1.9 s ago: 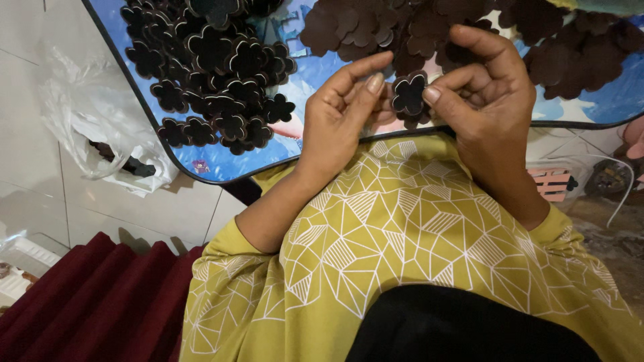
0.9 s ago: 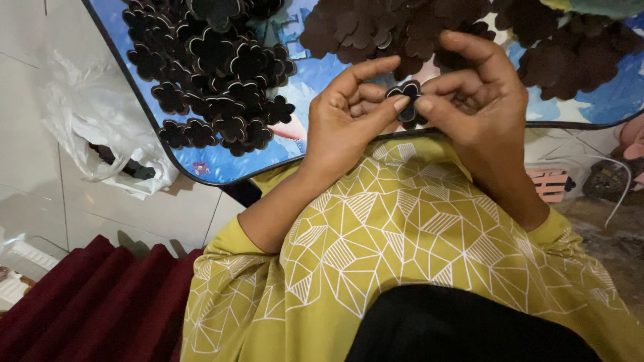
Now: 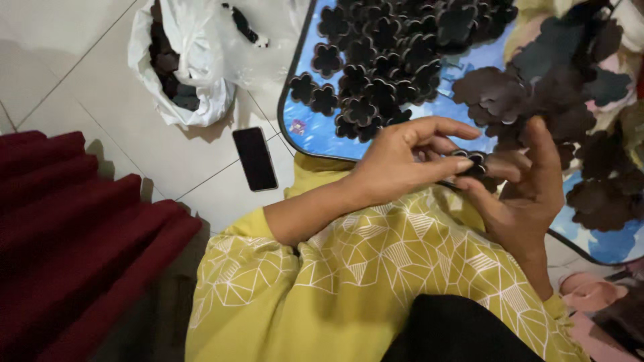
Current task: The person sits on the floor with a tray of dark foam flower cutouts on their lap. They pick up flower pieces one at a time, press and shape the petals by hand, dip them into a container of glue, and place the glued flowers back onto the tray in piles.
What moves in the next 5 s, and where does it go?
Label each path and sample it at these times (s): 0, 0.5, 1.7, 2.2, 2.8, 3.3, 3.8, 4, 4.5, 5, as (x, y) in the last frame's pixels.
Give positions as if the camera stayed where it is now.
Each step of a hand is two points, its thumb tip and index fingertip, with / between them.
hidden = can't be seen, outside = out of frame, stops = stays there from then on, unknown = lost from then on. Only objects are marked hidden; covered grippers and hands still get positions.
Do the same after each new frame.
black layered flower cutout: (470, 164) (305, 94) hidden hidden hidden hidden hidden hidden hidden hidden
clear plastic bag: (257, 45) (257, 45) (256, 40) (239, 21) (221, 1) (206, 14) (213, 20) stops
bunch of small black-and-white flower cutouts: (245, 26) (245, 26) hidden hidden hidden (219, 62) (386, 154) (489, 124) (500, 115) (500, 115)
bunch of brown flower cutouts: (493, 98) (493, 98) (493, 98) (493, 98) (485, 85) (499, 93) stops
left hand: (461, 164)/(471, 131) (319, 75)/(314, 48) (242, 37)/(237, 33) (255, 29)/(250, 22) outside (218, 54)/(226, 44) (362, 162)/(397, 141) (447, 158)/(510, 135) (458, 151)/(481, 124) (493, 123)/(518, 87)
right hand: (459, 183)/(532, 133) (458, 157)/(524, 111) (476, 146)/(528, 118) (474, 153)/(524, 132) (442, 102)/(474, 57) (467, 127)/(520, 94) (501, 165)/(571, 156) (508, 180)/(580, 175) (611, 195)/outside (604, 151)/outside

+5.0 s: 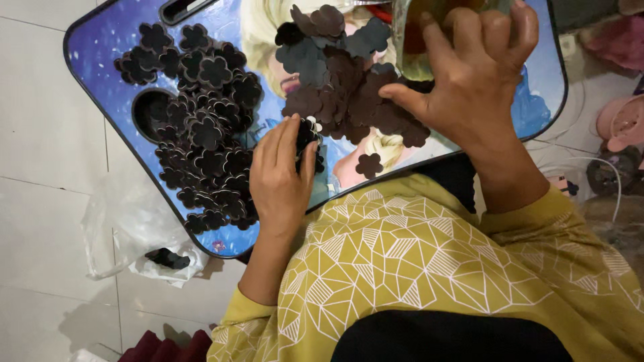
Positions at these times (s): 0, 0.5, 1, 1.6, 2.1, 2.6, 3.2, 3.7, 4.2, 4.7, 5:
small black flower cutout with white back: hidden hidden hidden hidden hidden (348, 148) (353, 152) (353, 156) (355, 161) (371, 151) (386, 142)
left hand: (313, 144)/(294, 117) (312, 139)/(291, 109) (308, 140)/(286, 112) (315, 148)/(304, 124) (321, 154)/(313, 133) (343, 157)/(327, 120) (339, 156)/(317, 112) (339, 159)/(317, 113) (339, 158)/(321, 113) (322, 141)/(313, 114) (302, 110)/(285, 88)
right hand: (394, 98)/(438, 35) (393, 91)/(432, 29) (396, 98)/(437, 43) (461, 137)/(436, 118) (402, 153)/(387, 141) (392, 160)/(373, 151) (378, 165)/(354, 153) (375, 163)/(351, 151) (393, 157)/(386, 152) (387, 152)/(394, 137) (402, 136)/(414, 117)

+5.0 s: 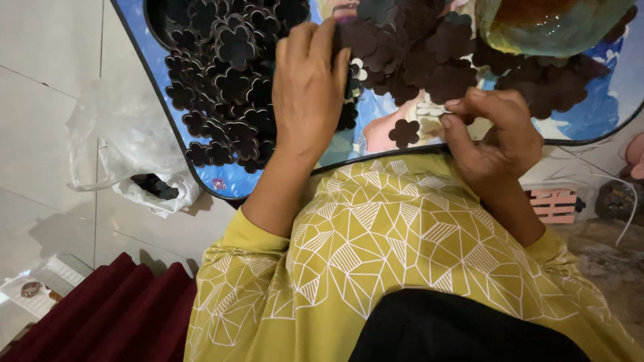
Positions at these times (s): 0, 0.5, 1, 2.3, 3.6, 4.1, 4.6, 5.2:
small black flower cutout with white back: (431, 111) (478, 100) (455, 118) (418, 136) (409, 129) stops
brown flower cutout: hidden hidden (398, 108) (411, 136) stops
left hand: (345, 50)/(333, 16) (408, 99)/(387, 93) (384, 112)/(379, 91) (396, 128)/(404, 95) (396, 133)/(393, 90) (397, 133)/(394, 91) (405, 142)/(405, 100) (407, 146)/(403, 96)
right hand: (449, 109)/(477, 89) (494, 107)/(534, 89) (477, 122)/(506, 89) (435, 129)/(455, 82) (429, 135)/(449, 79) (429, 132)/(448, 82) stops

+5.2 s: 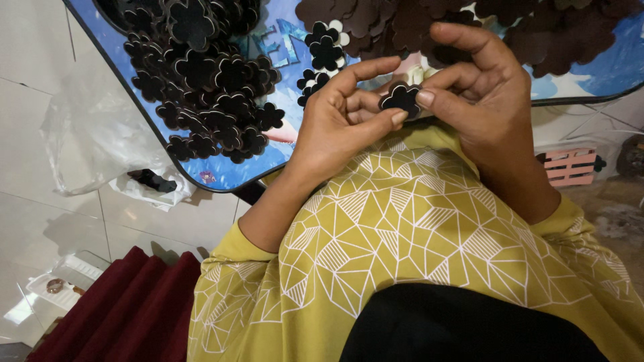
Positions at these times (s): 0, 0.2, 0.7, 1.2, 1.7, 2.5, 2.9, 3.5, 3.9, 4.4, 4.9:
small black flower cutout with white back: (401, 101) (401, 101) (402, 99) (405, 100) (400, 92) (395, 71) (395, 72) (360, 118) (208, 128) hidden hidden
brown flower cutout: (401, 103) (401, 103) (402, 100) (405, 101) (400, 92) (395, 73) (395, 73) (361, 119) (209, 129) hidden hidden
left hand: (397, 118)/(391, 61) (396, 119)/(392, 62) (394, 101)/(383, 50) (400, 112)/(395, 61) (389, 100)/(382, 61) (383, 63)/(369, 14) (380, 75)/(368, 26) (348, 118)/(340, 69) (219, 133)/(180, 107) (293, 98)/(278, 77) (320, 71)/(310, 39)
right hand: (425, 95)/(441, 37) (427, 96)/(443, 40) (421, 108)/(443, 38) (428, 95)/(460, 24) (406, 122)/(448, 16) (426, 63)/outside (392, 89)/(413, 8) (365, 126)/(365, 54) (390, 98)/(451, 27) (548, 25)/outside outside

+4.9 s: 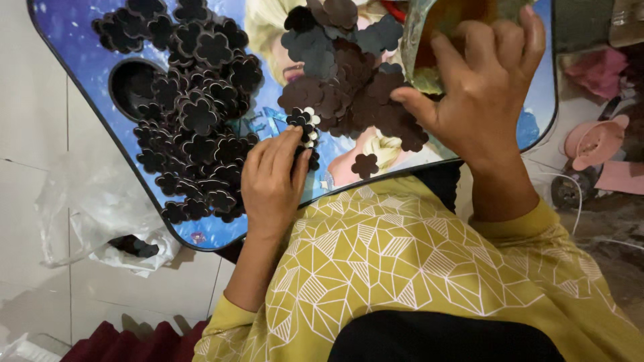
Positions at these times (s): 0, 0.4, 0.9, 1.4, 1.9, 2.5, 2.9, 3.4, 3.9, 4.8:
left hand: (305, 150)/(296, 129) (304, 149)/(294, 129) (305, 156)/(289, 134) (322, 143)/(305, 122) (311, 148)/(303, 126) (317, 145)/(322, 138) (325, 153)/(329, 146) (325, 153)/(327, 140) (313, 154)/(306, 136) (411, 96)/outside
right hand: (400, 99)/(442, 45) (397, 91)/(443, 41) (432, 146)/(454, 112) (466, 154)/(445, 121) (419, 156)/(389, 152) (371, 163)/(349, 154) (359, 168)/(337, 157) (356, 172)/(339, 159) (460, 138)/(448, 121) (497, 45)/(484, 42)

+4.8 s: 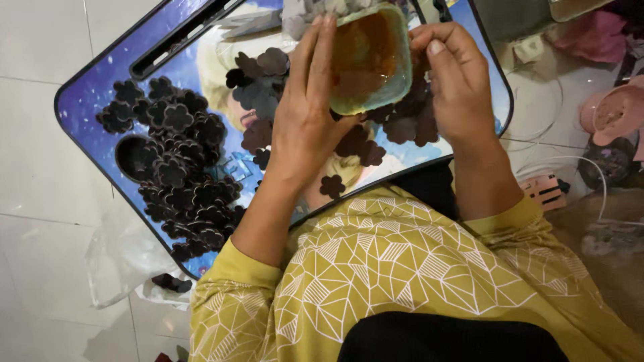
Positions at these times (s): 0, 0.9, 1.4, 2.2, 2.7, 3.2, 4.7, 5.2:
plastic container of amber glue: (366, 60) (370, 58) (385, 58) (408, 48) (411, 54) (401, 57) (398, 50) (398, 58)
left hand: (361, 114)/(330, 23) (356, 113)/(322, 29) (363, 111)/(341, 36) (382, 99)/(363, 30) (380, 105)/(366, 39) (377, 107)/(360, 41) (373, 108)/(360, 38) (377, 113)/(361, 47)
right hand: (434, 47)/(420, 47) (456, 52)/(449, 32) (442, 64)/(424, 53) (466, 46)/(449, 36) (526, 24)/(509, 13) (464, 47)/(447, 41) (457, 36)/(443, 21) (472, 31)/(457, 23)

